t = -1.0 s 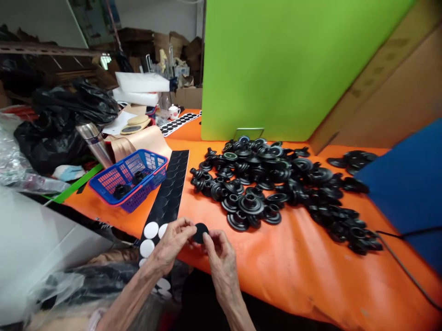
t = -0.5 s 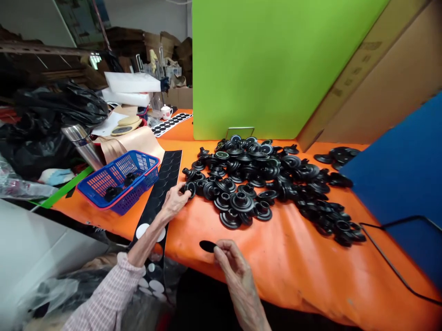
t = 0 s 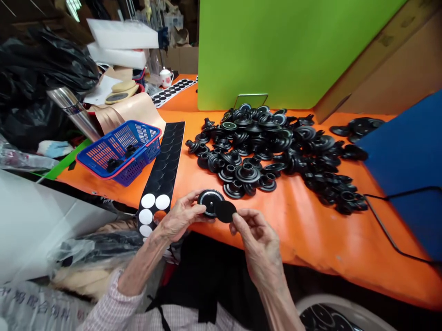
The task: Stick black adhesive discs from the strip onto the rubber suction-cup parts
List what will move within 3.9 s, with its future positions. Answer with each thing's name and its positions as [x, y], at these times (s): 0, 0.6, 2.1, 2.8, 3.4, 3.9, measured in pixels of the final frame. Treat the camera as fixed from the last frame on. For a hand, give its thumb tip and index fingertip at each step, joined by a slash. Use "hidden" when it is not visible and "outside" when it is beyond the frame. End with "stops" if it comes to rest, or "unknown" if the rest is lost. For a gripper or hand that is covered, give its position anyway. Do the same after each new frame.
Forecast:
black adhesive disc: [225, 211] [218, 213] [211, 212] [198, 206] hidden hidden
black rubber suction cup: [210, 203] [216, 213] [209, 213] [194, 205] hidden hidden
black adhesive disc: hidden hidden hidden hidden [150, 187] [159, 189]
left hand: [211, 205]/[213, 192] [216, 218]/[219, 202] [212, 210]/[215, 202] [197, 203]/[198, 197] [142, 191]/[136, 187] [157, 197]/[158, 195]
right hand: [234, 213]/[238, 209] [230, 213]/[228, 218] [221, 215]/[221, 217] [202, 204]/[204, 209] [164, 186]/[160, 183] [165, 195]/[164, 188]

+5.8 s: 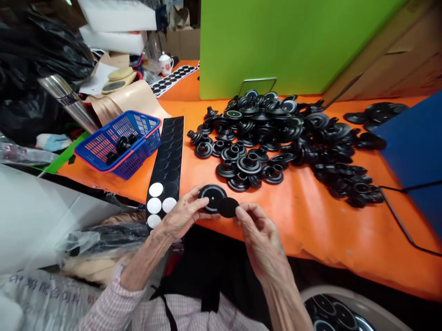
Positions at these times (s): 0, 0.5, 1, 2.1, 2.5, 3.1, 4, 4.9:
black adhesive disc: [228, 207] [218, 205] [216, 205] [172, 176] hidden hidden hidden hidden
black rubber suction cup: [212, 198] [217, 205] [215, 205] [171, 176] hidden hidden hidden hidden
black adhesive disc: hidden hidden hidden hidden [166, 190] [170, 189] [193, 198] [240, 211]
left hand: [214, 199]/[217, 190] [217, 212]/[223, 194] [216, 211]/[222, 197] [170, 169]/[177, 165] [149, 179]/[143, 174] [160, 190]/[159, 183] [164, 185]/[157, 184] [222, 166]/[220, 163]
right hand: [238, 207]/[237, 213] [230, 205]/[227, 212] [227, 205]/[225, 211] [174, 168]/[180, 174] [168, 175]/[166, 173] [168, 192]/[170, 187] [196, 206]/[190, 198] [247, 215]/[240, 213]

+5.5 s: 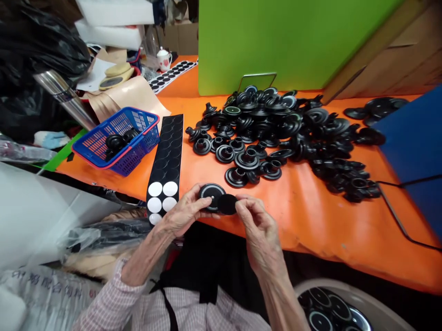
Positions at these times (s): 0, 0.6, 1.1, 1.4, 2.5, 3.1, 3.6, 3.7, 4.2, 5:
black adhesive disc: [228, 204] [216, 202] [214, 202] [212, 201] [119, 116] hidden hidden hidden hidden hidden
black rubber suction cup: [212, 197] [216, 202] [215, 202] [213, 202] [123, 121] hidden hidden hidden hidden hidden
black adhesive disc: hidden hidden hidden hidden [144, 173] [153, 175] [166, 175] [175, 175] [231, 193] [242, 208]
black rubber suction cup: [236, 177] [236, 177] [236, 177] [236, 177] [236, 177] [236, 177] [236, 177] [236, 177] [236, 177] [219, 185]
left hand: [216, 197]/[216, 191] [216, 212]/[218, 192] [216, 210]/[218, 193] [214, 202]/[214, 193] [115, 120]/[116, 120] [153, 180]/[150, 183] [153, 184]/[152, 186] [153, 181]/[150, 184] [213, 183]/[212, 177] [214, 176]/[217, 176]
right hand: [237, 202]/[235, 209] [227, 201]/[225, 208] [225, 201]/[224, 208] [222, 203]/[221, 208] [141, 121]/[143, 126] [162, 179]/[157, 173] [173, 172]/[169, 179] [181, 175]/[176, 182] [234, 193]/[233, 200] [251, 209]/[256, 203]

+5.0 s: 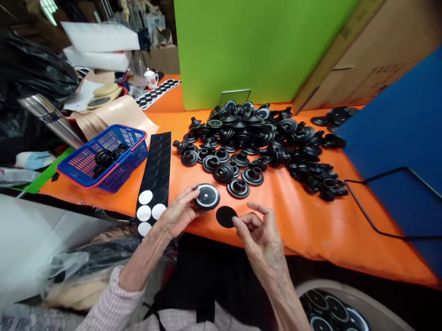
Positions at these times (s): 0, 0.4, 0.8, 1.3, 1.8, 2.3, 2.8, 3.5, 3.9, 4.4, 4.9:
black adhesive disc: [227, 217] [220, 214] [211, 213] [209, 212] [205, 213] [188, 207] hidden hidden hidden hidden hidden
black rubber suction cup: [207, 196] [209, 210] [211, 213] [211, 213] [207, 214] [192, 208] hidden hidden hidden hidden hidden
black adhesive disc: hidden hidden hidden hidden hidden hidden [154, 197] [159, 196] [167, 192] [203, 207] [241, 221]
left hand: [201, 187]/[204, 187] [208, 212]/[210, 197] [209, 218]/[214, 202] [209, 218]/[214, 202] [206, 212]/[206, 204] [187, 200]/[190, 196] [129, 176]/[126, 174] [150, 198]/[152, 188] [147, 197]/[143, 192] [202, 198]/[199, 200] [222, 175]/[217, 172]
right hand: [235, 217]/[240, 211] [229, 211]/[229, 216] [222, 212]/[221, 218] [220, 212]/[219, 218] [216, 214]/[217, 218] [193, 203]/[198, 209] [153, 170]/[152, 170] [159, 198]/[161, 196] [175, 192]/[172, 200] [213, 206]/[211, 208] [251, 221]/[248, 225]

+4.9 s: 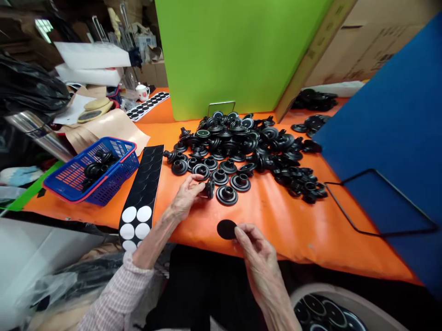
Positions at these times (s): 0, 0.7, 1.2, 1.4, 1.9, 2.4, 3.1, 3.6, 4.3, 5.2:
strip of black adhesive discs: [139, 201] [139, 201] [139, 201] [139, 201] [139, 201] [139, 201] [140, 205] [148, 205] stops
black adhesive disc: [227, 229] [198, 225] [197, 224] [196, 224] [194, 224] [168, 215] hidden hidden hidden hidden
black rubber suction cup: [209, 189] [200, 223] [200, 223] [200, 223] [198, 224] [175, 215] hidden hidden hidden hidden
black adhesive disc: hidden hidden hidden hidden hidden hidden [133, 200] [142, 204] [207, 217] [216, 228]
black rubber suction cup: [227, 195] [227, 195] [227, 195] [227, 195] [227, 195] [227, 195] [227, 195] [227, 195] [227, 195] [201, 214]
left hand: [209, 184]/[205, 181] [196, 231]/[202, 213] [197, 231]/[203, 212] [196, 230]/[202, 212] [196, 224]/[200, 213] [168, 211]/[174, 203] [133, 205]/[128, 203] [136, 209]/[137, 208] [198, 211]/[200, 208] [200, 217]/[203, 208]
right hand: [236, 229]/[235, 233] [211, 222]/[210, 227] [208, 222]/[208, 227] [208, 222]/[208, 227] [205, 225]/[204, 228] [173, 210]/[180, 216] [155, 214]/[149, 208] [143, 204]/[139, 204] [214, 218]/[213, 224] [222, 229]/[228, 224]

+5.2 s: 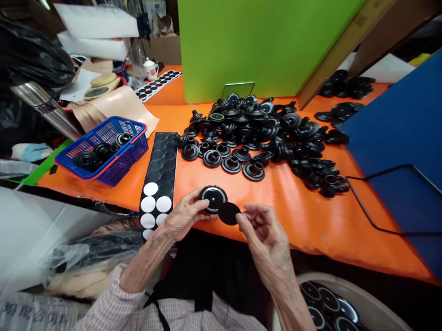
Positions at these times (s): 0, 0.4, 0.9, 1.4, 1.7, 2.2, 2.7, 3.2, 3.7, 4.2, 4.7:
black adhesive disc: [229, 213] [218, 208] [217, 209] [215, 207] [212, 209] [147, 164] hidden hidden hidden hidden hidden
black rubber suction cup: [213, 200] [216, 207] [217, 209] [215, 207] [213, 209] [148, 164] hidden hidden hidden hidden hidden
black adhesive disc: hidden hidden hidden hidden hidden [154, 189] [154, 189] [161, 191] [179, 197] [235, 198] [232, 208]
black rubber suction cup: [212, 158] [212, 158] [212, 158] [212, 158] [212, 158] [212, 158] [212, 158] [212, 158] [212, 158] [213, 155] [208, 190]
left hand: [214, 202]/[216, 193] [215, 214]/[220, 196] [218, 216]/[222, 198] [215, 208]/[220, 198] [211, 207]/[215, 197] [140, 157]/[146, 149] [155, 187]/[150, 184] [157, 188]/[158, 183] [183, 192]/[179, 200] [219, 160]/[218, 153] [206, 183]/[206, 185]
right hand: [238, 214]/[242, 210] [230, 209]/[229, 214] [227, 208]/[226, 213] [225, 208]/[225, 213] [220, 208]/[220, 212] [150, 158]/[158, 162] [168, 194]/[166, 187] [167, 190]/[167, 190] [188, 203]/[182, 200] [240, 201]/[238, 206] [237, 210]/[239, 205]

